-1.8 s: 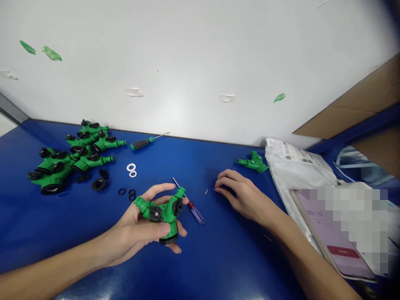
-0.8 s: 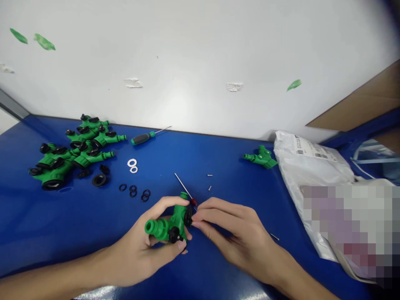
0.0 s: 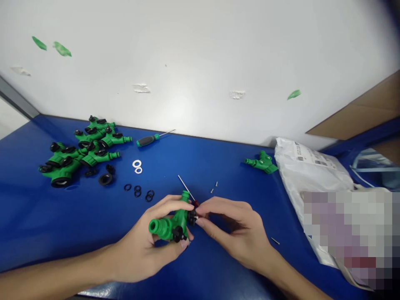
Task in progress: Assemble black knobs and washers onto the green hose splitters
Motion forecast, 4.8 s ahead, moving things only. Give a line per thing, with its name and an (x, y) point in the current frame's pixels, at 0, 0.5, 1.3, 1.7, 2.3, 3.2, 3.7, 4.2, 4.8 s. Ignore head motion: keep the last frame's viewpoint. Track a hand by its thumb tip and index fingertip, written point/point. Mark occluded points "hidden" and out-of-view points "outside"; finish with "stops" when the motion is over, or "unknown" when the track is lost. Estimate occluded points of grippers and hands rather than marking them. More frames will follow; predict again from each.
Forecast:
green hose splitter with black knobs: (174, 225) (174, 225) (175, 227) (175, 228) (175, 229) (158, 210) (146, 204) (149, 205) (150, 206)
red and purple handled screwdriver: (195, 203) (195, 203) (195, 203) (195, 203) (195, 203) (203, 192) (221, 197) (219, 200) (222, 201)
small silver screw: (196, 217) (195, 219) (194, 216) (195, 216) (194, 216) (177, 196) (168, 190) (171, 194) (172, 195)
left hand: (188, 241)/(197, 210) (186, 241)/(199, 214) (185, 240)/(196, 207) (185, 243)/(198, 208) (184, 244)/(198, 210) (172, 213)/(177, 190) (167, 200)/(167, 184) (169, 202)/(170, 187) (170, 203)/(171, 188)
right hand: (198, 219)/(195, 219) (194, 218)/(195, 216) (199, 216)/(194, 217) (199, 217)/(195, 221) (198, 217)/(197, 226) (210, 199)/(207, 201) (234, 200)/(225, 198) (233, 205)/(228, 199) (236, 204)/(230, 197)

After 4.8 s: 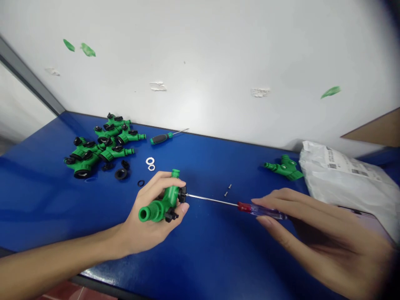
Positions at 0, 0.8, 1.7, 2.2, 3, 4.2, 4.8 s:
red and purple handled screwdriver: (242, 207) (243, 211) (243, 212) (240, 215) (240, 211) (239, 218) (236, 217)
right hand: (258, 212)/(253, 204) (246, 214)/(243, 209) (245, 211)/(242, 212) (243, 214)/(239, 210) (238, 210)/(238, 210) (237, 220)/(239, 215) (234, 220)/(234, 215)

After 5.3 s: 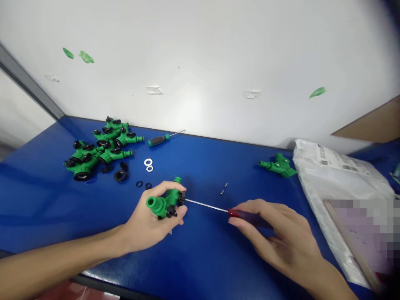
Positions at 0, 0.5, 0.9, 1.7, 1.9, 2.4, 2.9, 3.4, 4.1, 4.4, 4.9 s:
green hose splitter with black knobs: (168, 203) (177, 204) (181, 204) (183, 217) (181, 216) (182, 216) (184, 205) (186, 206) (192, 213) (189, 219) (190, 234)
red and purple handled screwdriver: (233, 212) (221, 198) (210, 204) (209, 208) stops
small silver screw: (184, 199) (191, 203) (194, 210) (198, 224) (195, 226) (196, 219) hidden hidden (209, 213) hidden hidden
larger white washer: (148, 162) (148, 162) (148, 162) (148, 162) (145, 162) (153, 164) (223, 188) (214, 203) (220, 185) stops
left hand: (186, 208)/(185, 190) (194, 213)/(191, 190) (190, 204)/(183, 185) (198, 218)/(186, 203) (192, 217)/(186, 202) (187, 202)/(183, 199) (185, 192)/(171, 203) (179, 200)/(182, 199) (196, 228)/(187, 208) (196, 230)/(192, 207) (202, 265)/(195, 225)
right hand: (232, 213)/(234, 216) (220, 196)/(229, 206) (212, 202)/(217, 212) (159, 168)/(157, 169) (151, 169)/(147, 168) (154, 164)/(154, 162) (219, 186)/(220, 184) (213, 200)/(214, 203) (220, 183)/(213, 178) (209, 203)/(202, 199) (198, 184)/(197, 192)

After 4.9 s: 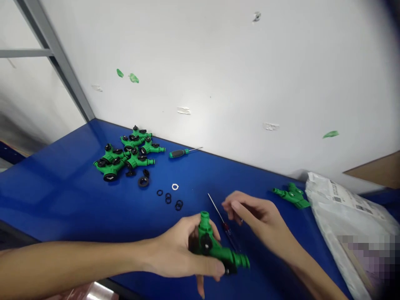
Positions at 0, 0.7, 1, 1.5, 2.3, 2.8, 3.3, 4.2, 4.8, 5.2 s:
green hose splitter with black knobs: (216, 251) (211, 271) (217, 271) (216, 268) (198, 227) (196, 220) (189, 211) (207, 216) (209, 221) (208, 222)
small silver screw: hidden hidden hidden hidden hidden hidden hidden (218, 226) (220, 235) (220, 235)
black rubber O-ring: (180, 203) (189, 195) (198, 197) (190, 202) (206, 201) (215, 195) (275, 235) (244, 215) (244, 221) (243, 221)
black rubber O-ring: (178, 208) (188, 198) (197, 200) (191, 201) stops
left hand: (234, 284)/(217, 244) outside/(221, 269) outside/(220, 261) outside/(219, 259) (212, 236)/(216, 217) (208, 227)/(209, 213) (208, 224)/(198, 208) (216, 222)/(207, 209) (221, 223)/(207, 211) (217, 224)/(210, 215)
right hand: (222, 203)/(219, 210) (189, 196)/(191, 198) (197, 198)/(197, 200) (193, 203)/(185, 205) (206, 200)/(206, 201) (212, 197)/(212, 195) (272, 232)/(271, 236) (244, 216)/(241, 212) (245, 216)/(234, 215) (245, 226)/(239, 216)

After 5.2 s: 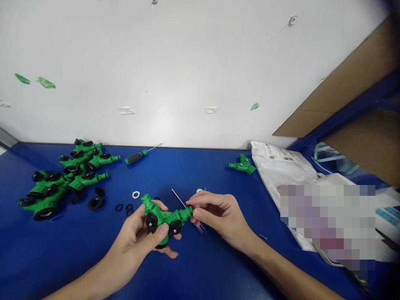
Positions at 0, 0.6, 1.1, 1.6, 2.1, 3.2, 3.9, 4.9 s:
green hose splitter with black knobs: (163, 222) (165, 229) (168, 233) (169, 229) (175, 244) (178, 249) (176, 244) (172, 238)
small silver screw: (175, 230) (177, 238) (174, 239) (181, 238) hidden (188, 272) (186, 261) (182, 253)
black rubber O-ring: (191, 209) (194, 216) (198, 222) (196, 215) (201, 230) (204, 259) (202, 250) (198, 239)
black rubber O-ring: (156, 202) (156, 202) (156, 202) (156, 202) (156, 202) (174, 210) (170, 209) (162, 209)
left hand: (169, 221)/(167, 212) (170, 226)/(170, 216) (169, 228)/(174, 218) (174, 228)/(173, 221) (181, 252)/(171, 240) (185, 256)/(180, 242) (183, 245)/(181, 233) (176, 237)/(176, 226)
right hand: (192, 214)/(187, 205) (192, 224)/(188, 213) (193, 233)/(186, 221) (194, 221)/(186, 211) (195, 199)/(183, 198) (173, 214)/(168, 212) (170, 209)/(165, 217) (165, 208)/(150, 210)

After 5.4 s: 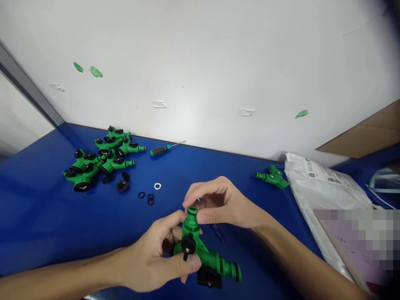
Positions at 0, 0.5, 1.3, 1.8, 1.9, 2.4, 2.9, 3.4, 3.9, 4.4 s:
green hose splitter with black knobs: (199, 253) (201, 269) (179, 197) (181, 197) (181, 198) (183, 199) (183, 198) (171, 174) (133, 151) (130, 149)
small silver screw: (209, 283) (200, 242) (191, 198) (191, 198) (191, 198) (193, 201) (194, 198) (181, 174) hidden hidden
black rubber O-ring: (237, 272) (245, 291) (201, 186) (202, 183) (202, 183) (206, 186) (204, 181) (189, 159) (147, 139) (143, 137)
black rubber O-ring: (193, 211) (194, 225) (161, 176) (160, 179) (160, 179) (164, 180) (162, 182) (151, 165) hidden hidden
left hand: (203, 261)/(202, 238) (207, 280)/(204, 254) (180, 189)/(182, 190) (181, 192)/(181, 191) (181, 192)/(181, 191) (183, 194)/(184, 193) (187, 200)/(175, 184) (174, 176)/(163, 162) (142, 155)/(135, 153) (138, 151)/(131, 147)
right hand: (196, 225)/(186, 208) (201, 231)/(190, 219) (198, 188)/(193, 185) (202, 191)/(196, 183) (201, 192)/(195, 182) (205, 194)/(197, 187) (203, 191)/(194, 178) (195, 180)/(190, 171) (203, 175)/(196, 169) (214, 169)/(205, 164)

